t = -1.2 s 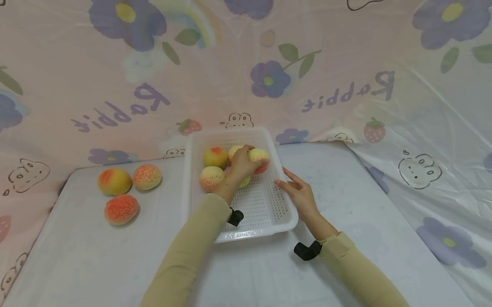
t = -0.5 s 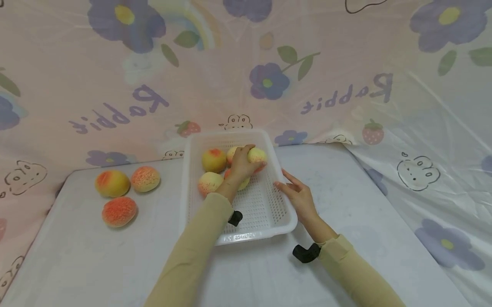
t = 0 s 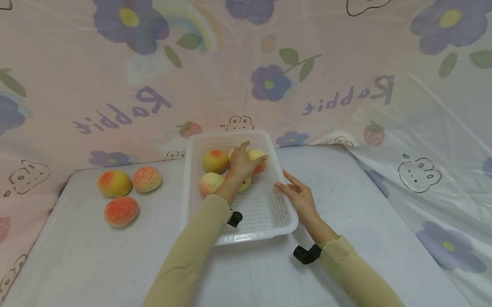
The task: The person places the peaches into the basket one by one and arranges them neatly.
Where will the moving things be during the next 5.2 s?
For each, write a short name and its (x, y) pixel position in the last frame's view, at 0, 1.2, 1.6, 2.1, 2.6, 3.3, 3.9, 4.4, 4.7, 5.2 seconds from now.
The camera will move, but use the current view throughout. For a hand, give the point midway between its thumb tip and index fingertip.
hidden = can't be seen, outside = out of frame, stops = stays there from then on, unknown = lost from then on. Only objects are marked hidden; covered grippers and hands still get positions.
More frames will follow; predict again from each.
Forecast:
left hand: (260, 149) (251, 137) (234, 131) (222, 129) (206, 131) (182, 137) (165, 149) (150, 160) (141, 169) (131, 178)

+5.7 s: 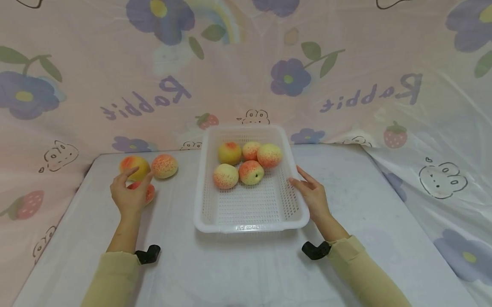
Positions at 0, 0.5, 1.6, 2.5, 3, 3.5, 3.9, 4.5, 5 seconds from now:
red peach: (141, 193) (141, 192) (140, 193) (140, 188) (146, 180) (158, 174) (166, 173) (181, 171) (193, 167)
left hand: (145, 172) (140, 179) (140, 184) (140, 178) (147, 171) (161, 166) (171, 166) (189, 163) (202, 159)

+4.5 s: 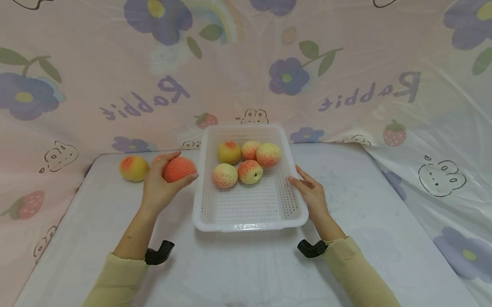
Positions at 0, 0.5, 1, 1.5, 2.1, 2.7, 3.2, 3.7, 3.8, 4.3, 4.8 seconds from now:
red peach: (179, 171) (190, 166) (207, 159) (226, 151) (241, 149) (253, 157) (257, 160) (261, 163) (262, 165) (266, 173) (269, 177)
left hand: (188, 163) (201, 159) (218, 153) (239, 146) (252, 145) (265, 154) (268, 159) (271, 162) (272, 166) (276, 174) (278, 178)

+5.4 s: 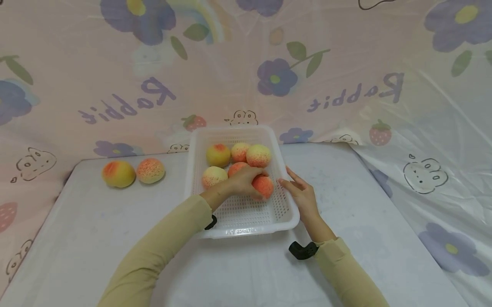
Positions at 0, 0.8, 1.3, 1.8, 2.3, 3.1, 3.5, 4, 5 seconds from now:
left hand: (269, 187) (267, 184) (265, 171) (250, 153) (228, 148) (198, 150) (187, 156) (177, 159) (157, 158)

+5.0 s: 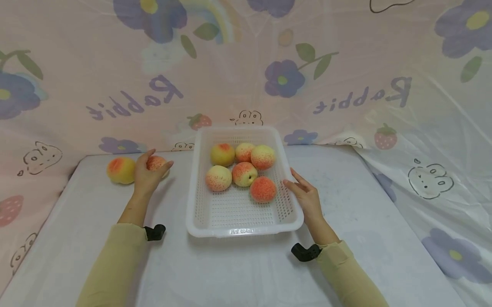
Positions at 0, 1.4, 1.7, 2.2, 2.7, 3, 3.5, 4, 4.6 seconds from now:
orange speckled peach: (157, 168) (157, 169) (157, 171) (158, 168) (166, 164) (178, 161) (196, 162) (222, 171) (244, 185)
left hand: (162, 156) (158, 167) (157, 167) (160, 162) (168, 157) (179, 154) (198, 154) (226, 166) (252, 184)

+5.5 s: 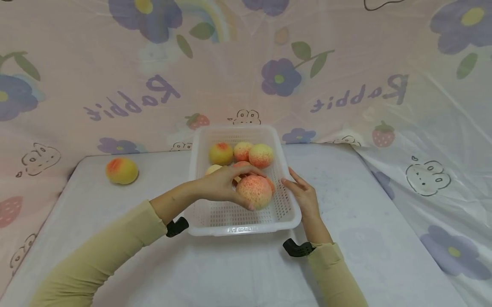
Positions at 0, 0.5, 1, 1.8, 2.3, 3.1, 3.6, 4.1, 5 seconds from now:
orange speckled peach: (254, 192) (262, 185) (266, 198) (267, 207) (267, 210) (262, 211) stops
left hand: (262, 193) (270, 187) (273, 201) (274, 210) (274, 211) (273, 197) (261, 171) (248, 163) (205, 152)

